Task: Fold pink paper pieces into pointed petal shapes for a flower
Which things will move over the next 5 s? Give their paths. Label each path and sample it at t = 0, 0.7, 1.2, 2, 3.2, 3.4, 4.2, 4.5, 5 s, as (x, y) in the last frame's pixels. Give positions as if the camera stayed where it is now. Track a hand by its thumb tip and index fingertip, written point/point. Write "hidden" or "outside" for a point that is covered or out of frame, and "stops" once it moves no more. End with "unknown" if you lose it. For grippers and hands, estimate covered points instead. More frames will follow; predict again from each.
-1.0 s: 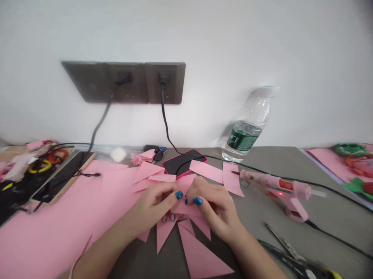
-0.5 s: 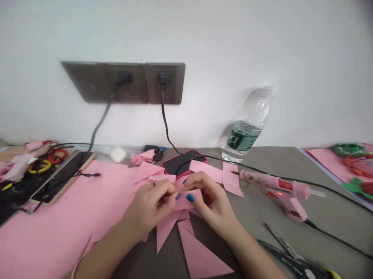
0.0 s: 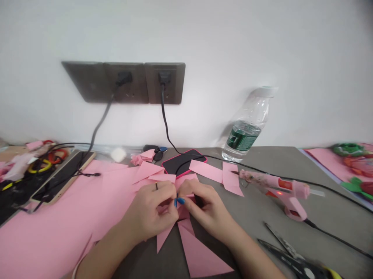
pink paper square: (183, 205) (180, 194) (182, 193) (184, 186) (185, 184) (184, 184) (183, 201) (182, 192) (188, 186)
left hand: (168, 199)/(168, 210) (166, 189)/(170, 195) (170, 190)/(178, 198) (165, 187)/(172, 196) (168, 186)/(178, 178) (160, 183)/(175, 178) (170, 198)/(164, 208) (161, 193)/(156, 201) (165, 188)/(176, 175)
right hand: (180, 196)/(180, 205) (191, 183)/(189, 193) (185, 187)/(181, 192) (200, 175)/(197, 178) (196, 175)/(194, 183) (196, 175)/(194, 184) (184, 190)/(184, 200) (194, 181)/(194, 190) (202, 173)/(200, 182)

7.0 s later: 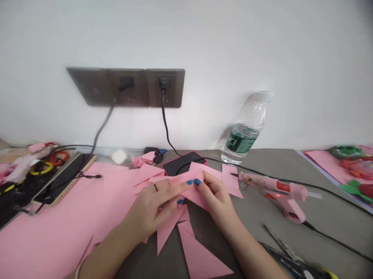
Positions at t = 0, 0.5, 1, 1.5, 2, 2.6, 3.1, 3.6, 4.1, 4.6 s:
pink paper square: (189, 189) (182, 183) (183, 180) (183, 186) (185, 190) (186, 190) (185, 193) (186, 192) (187, 194) (188, 198)
left hand: (175, 197)/(192, 186) (173, 187)/(175, 177) (168, 185)/(175, 181) (174, 186)/(181, 186) (175, 185)/(176, 182) (173, 185)/(177, 181) (173, 185)/(177, 188) (171, 184)/(176, 193) (177, 192)/(181, 190) (178, 194)/(180, 203)
right hand: (194, 178)/(199, 192) (188, 185)/(189, 193) (190, 184)/(190, 190) (192, 183)/(195, 192) (190, 180)/(191, 181) (193, 178)/(194, 182) (184, 186)/(185, 188) (188, 182)/(193, 191) (188, 186)/(190, 193) (185, 191)/(186, 199)

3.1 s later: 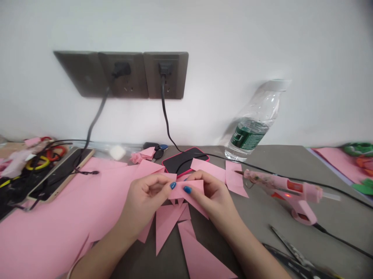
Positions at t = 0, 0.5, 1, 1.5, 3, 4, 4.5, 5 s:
pink paper square: (185, 191) (187, 191) (187, 193) (189, 197) (185, 193) (186, 191) (181, 185) (176, 178)
left hand: (173, 183)/(177, 187) (171, 182)/(176, 192) (177, 190)/(181, 189) (178, 193)/(180, 202) (165, 184)/(156, 200) (171, 189)/(168, 200) (167, 178)/(165, 181) (173, 178)/(163, 161)
right hand: (184, 184)/(186, 186) (189, 180)/(195, 190) (189, 185)/(191, 192) (186, 189)/(187, 198) (193, 177)/(197, 181) (197, 177)/(196, 187) (192, 178)/(200, 173) (187, 183)/(191, 172)

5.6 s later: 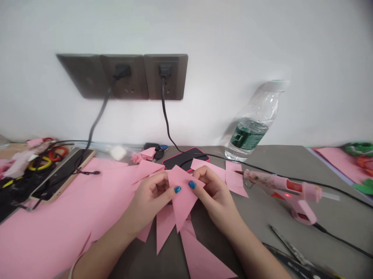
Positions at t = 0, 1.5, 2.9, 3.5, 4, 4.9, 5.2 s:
pink paper square: (182, 195) (183, 205) (183, 191) (175, 184) (178, 194) (204, 203) (212, 225)
folded pink paper triangle: (201, 258) (201, 258) (201, 258) (201, 258) (201, 258) (201, 258) (202, 267)
left hand: (179, 185)/(178, 188) (178, 186)/(178, 195) (176, 187)/(181, 192) (164, 178)/(168, 184) (176, 191)/(178, 196) (194, 221)/(185, 218) outside
right hand: (191, 179)/(194, 186) (193, 178)/(197, 166) (189, 188)/(186, 194) (209, 174)/(208, 176) (186, 191)/(186, 202) (202, 180)/(196, 180) (236, 190)/(217, 186)

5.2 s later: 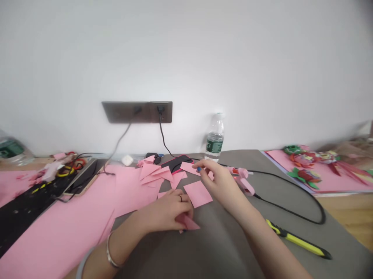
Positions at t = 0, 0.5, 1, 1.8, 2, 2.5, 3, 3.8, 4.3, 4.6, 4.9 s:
folded pink paper triangle: (188, 222) (180, 186) (177, 179) (175, 176) (176, 176) (176, 179) (177, 180) (176, 184) (179, 178) (174, 180) (175, 181)
left hand: (186, 228)/(191, 226) (178, 181)/(181, 187) (172, 178)/(172, 170) (167, 175)/(171, 176) (170, 177)/(174, 176) (172, 178)/(175, 179) (167, 174)/(172, 182) (170, 181)/(175, 185) (165, 178)/(172, 177) (170, 177)/(172, 180) (172, 179)/(172, 183)
right hand: (202, 170)/(193, 169) (182, 178)/(180, 180) (178, 173)/(176, 177) (182, 171)/(185, 173) (181, 172)/(184, 169) (179, 174)/(178, 175) (182, 170)/(181, 175) (177, 179)/(177, 182) (185, 170)/(183, 170) (177, 176)/(177, 182) (175, 177)/(175, 184)

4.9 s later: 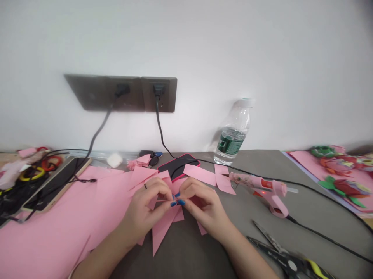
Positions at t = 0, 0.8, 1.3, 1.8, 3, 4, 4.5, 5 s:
folded pink paper triangle: (176, 198) (180, 189) (175, 194) (178, 199) (179, 191) (184, 193) (181, 196) (174, 193)
left hand: (172, 197)/(172, 204) (167, 189)/(170, 198) (168, 186)/(165, 192) (168, 190)/(169, 191) (163, 191)/(168, 195) (160, 193)/(164, 190) (173, 202)/(179, 189) (168, 192)/(169, 197)
right hand: (178, 198)/(177, 207) (193, 182)/(190, 187) (185, 194)/(180, 174) (183, 188)/(178, 189) (195, 183)/(195, 185) (201, 178)/(200, 194) (186, 182)/(185, 195) (177, 192)/(175, 194)

